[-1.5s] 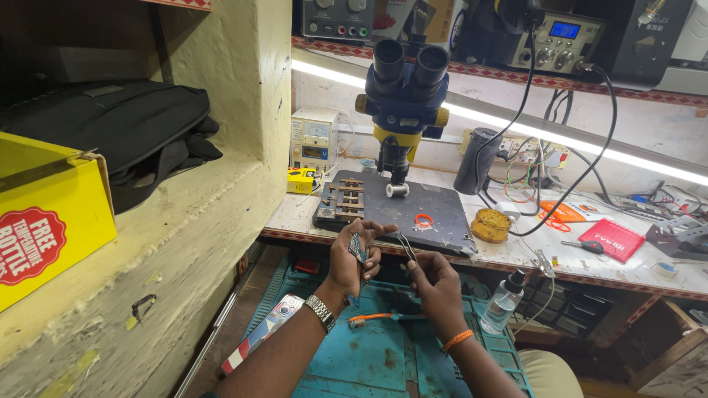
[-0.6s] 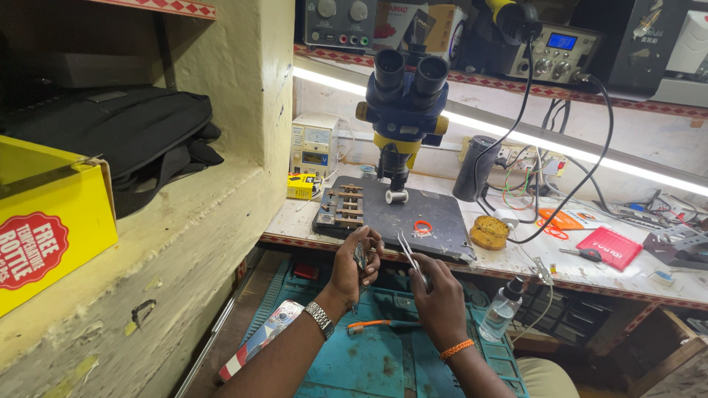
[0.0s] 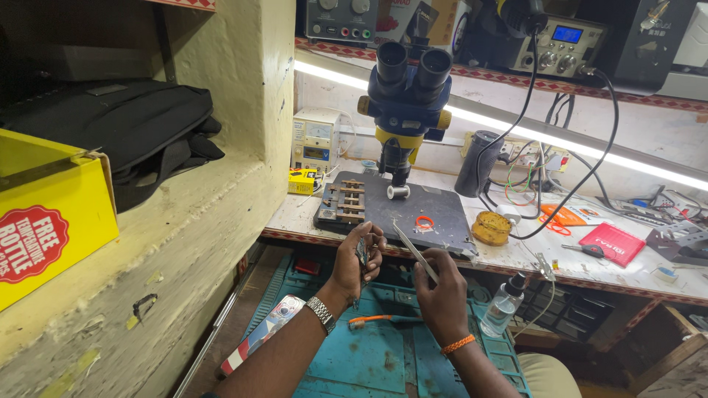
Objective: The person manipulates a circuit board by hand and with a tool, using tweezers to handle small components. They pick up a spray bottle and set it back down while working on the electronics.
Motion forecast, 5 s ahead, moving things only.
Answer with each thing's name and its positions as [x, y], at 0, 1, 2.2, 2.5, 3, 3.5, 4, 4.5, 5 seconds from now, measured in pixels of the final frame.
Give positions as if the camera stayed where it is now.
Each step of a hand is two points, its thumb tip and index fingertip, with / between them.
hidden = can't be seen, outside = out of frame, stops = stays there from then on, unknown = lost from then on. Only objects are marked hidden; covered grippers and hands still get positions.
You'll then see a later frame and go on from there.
metal tweezers: [415, 251] [418, 235] [405, 230] [405, 230] [406, 230] [397, 224] stops
orange toothbrush: [389, 318] [389, 318] [389, 318] [389, 318] [389, 318] [389, 318] [388, 318] [389, 317] [426, 287]
right hand: [419, 264]/[425, 256] [423, 258]/[435, 262] [418, 262]/[429, 267] [420, 260]/[428, 264] [418, 260]/[425, 260] [417, 265]/[425, 263] [389, 313]/[388, 307] [384, 320]/[386, 312] [404, 285]/[395, 271]

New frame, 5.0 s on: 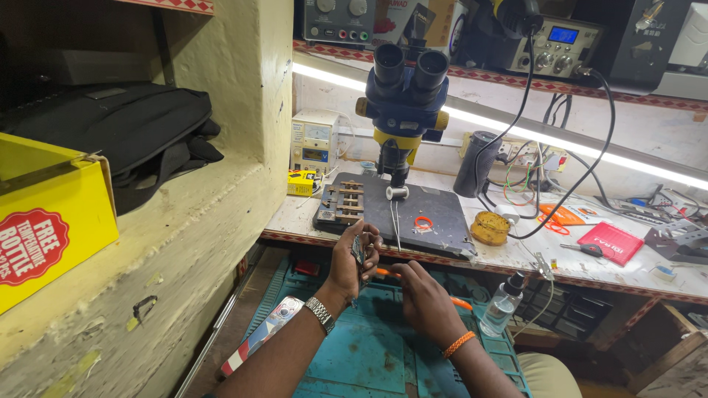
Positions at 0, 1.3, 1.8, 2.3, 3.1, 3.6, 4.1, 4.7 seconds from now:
orange toothbrush: [423, 287] [434, 300] [432, 300] [431, 299] [518, 264] [554, 268] [545, 267] [544, 267]
right hand: [401, 285]/[392, 272] [398, 276]/[411, 285] [395, 277]/[410, 286] [398, 276]/[406, 278] [481, 236]/[484, 220] [524, 253]/[512, 256] [516, 270]/[503, 266] [513, 266]/[498, 268]

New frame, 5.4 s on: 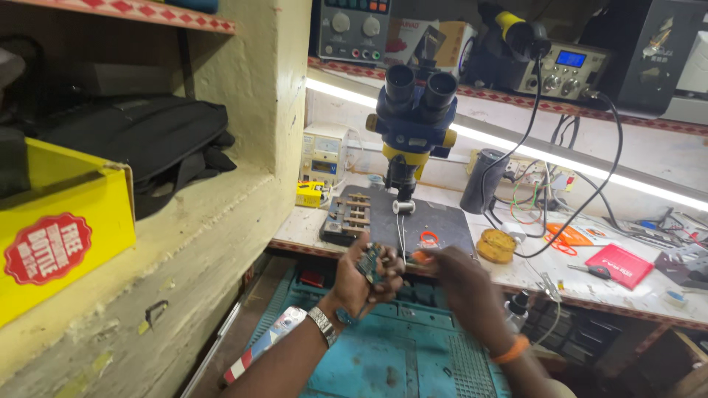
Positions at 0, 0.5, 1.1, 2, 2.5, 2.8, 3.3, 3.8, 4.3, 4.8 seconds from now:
green phone circuit board: [371, 269] [382, 283] [385, 293] [384, 293] [386, 288] [383, 289] [382, 292] [386, 291] [391, 299] [385, 300]
orange toothbrush: [454, 273] [424, 293] [423, 299] [416, 299] [412, 301] [414, 300] [418, 293] [426, 288] [418, 303] [418, 300]
left hand: [363, 229]/[390, 258] [366, 235]/[405, 272] [376, 243]/[392, 301] [375, 242]/[407, 295] [375, 242]/[390, 295] [375, 239]/[397, 293] [378, 242]/[391, 294] [378, 243]/[403, 298] [384, 248]/[406, 300] [377, 244]/[398, 299]
right hand: [434, 271]/[424, 252] [408, 289]/[406, 271] [399, 304]/[399, 285] [398, 298]/[398, 286] [394, 296]/[394, 287] [397, 296]/[397, 286] [403, 293]/[404, 281] [410, 286]/[411, 276] [398, 300]/[397, 289] [395, 310]/[390, 293]

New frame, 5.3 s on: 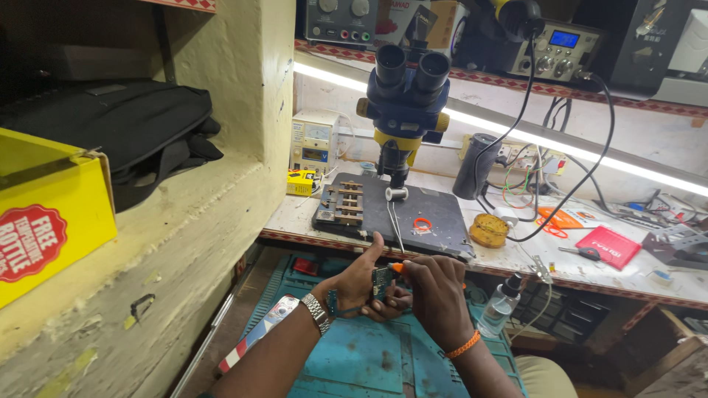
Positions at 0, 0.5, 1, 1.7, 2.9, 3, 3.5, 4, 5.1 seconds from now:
green phone circuit board: [382, 283] [382, 281] [378, 270] [390, 263] [393, 263] [389, 263] [398, 254] [396, 251] [404, 265]
orange toothbrush: [426, 276] [429, 277] [422, 279] [439, 280] [434, 282] [444, 278] [456, 274] [440, 281] [447, 279]
left hand: [374, 230]/[388, 294] [375, 228]/[396, 289] [386, 236]/[388, 262] [394, 241]/[398, 259] [392, 241]/[395, 262] [390, 238]/[395, 260] [397, 257]/[405, 247] [398, 254]/[405, 250] [413, 271]/[416, 261]
right hand: [405, 282]/[402, 268] [404, 280]/[404, 270] [408, 279]/[406, 265] [406, 283]/[400, 272] [399, 285]/[394, 275] [406, 280]/[401, 268] [423, 270]/[423, 255] [414, 263]/[421, 253] [421, 259]/[426, 254]

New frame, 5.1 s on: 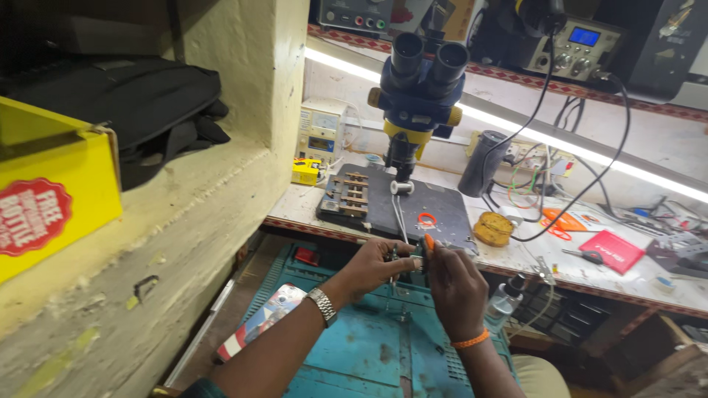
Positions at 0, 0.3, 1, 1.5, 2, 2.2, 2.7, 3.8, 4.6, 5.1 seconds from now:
green phone circuit board: [407, 259] [405, 259] [404, 256] [399, 258] [401, 253] [400, 256] [397, 254] [402, 255] [398, 251] [396, 250]
orange toothbrush: [451, 275] [450, 275] [451, 276] [445, 279] [446, 278] [439, 279] [436, 281] [427, 286] [424, 284] [439, 278]
left hand: [416, 265]/[419, 255] [416, 266]/[420, 257] [411, 263]/[414, 258] [414, 269]/[419, 259] [405, 255]/[414, 250] [400, 241]/[411, 251] [393, 234]/[414, 241] [390, 229]/[412, 235] stops
right hand: [427, 254]/[432, 249] [426, 255]/[429, 246] [427, 256]/[430, 250] [424, 257]/[426, 248] [423, 258]/[425, 249] [415, 257]/[419, 254] [414, 263]/[416, 254] [406, 267]/[407, 257] [403, 263]/[407, 259] [415, 258]/[417, 253]

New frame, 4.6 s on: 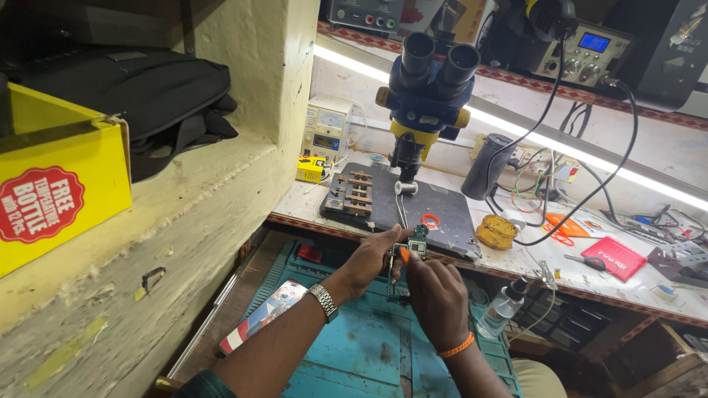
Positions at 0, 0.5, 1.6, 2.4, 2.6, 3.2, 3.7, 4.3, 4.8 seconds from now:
green phone circuit board: [406, 251] [404, 250] [407, 250] [406, 243] [410, 251] [412, 213] [400, 205] stops
orange toothbrush: [433, 285] [448, 279] [452, 279] [443, 283] [450, 281] [477, 275] [456, 285] [446, 287] [449, 284]
left hand: [395, 227]/[419, 233] [396, 225]/[420, 232] [398, 225]/[421, 233] [390, 217]/[412, 225] [402, 224]/[424, 230] [418, 245]/[421, 247] [408, 233]/[408, 234] stops
right hand: [412, 264]/[415, 259] [423, 259]/[426, 254] [429, 257]/[433, 252] [423, 260]/[422, 248] [428, 257]/[427, 246] [464, 247]/[466, 238] [429, 259]/[432, 251] stops

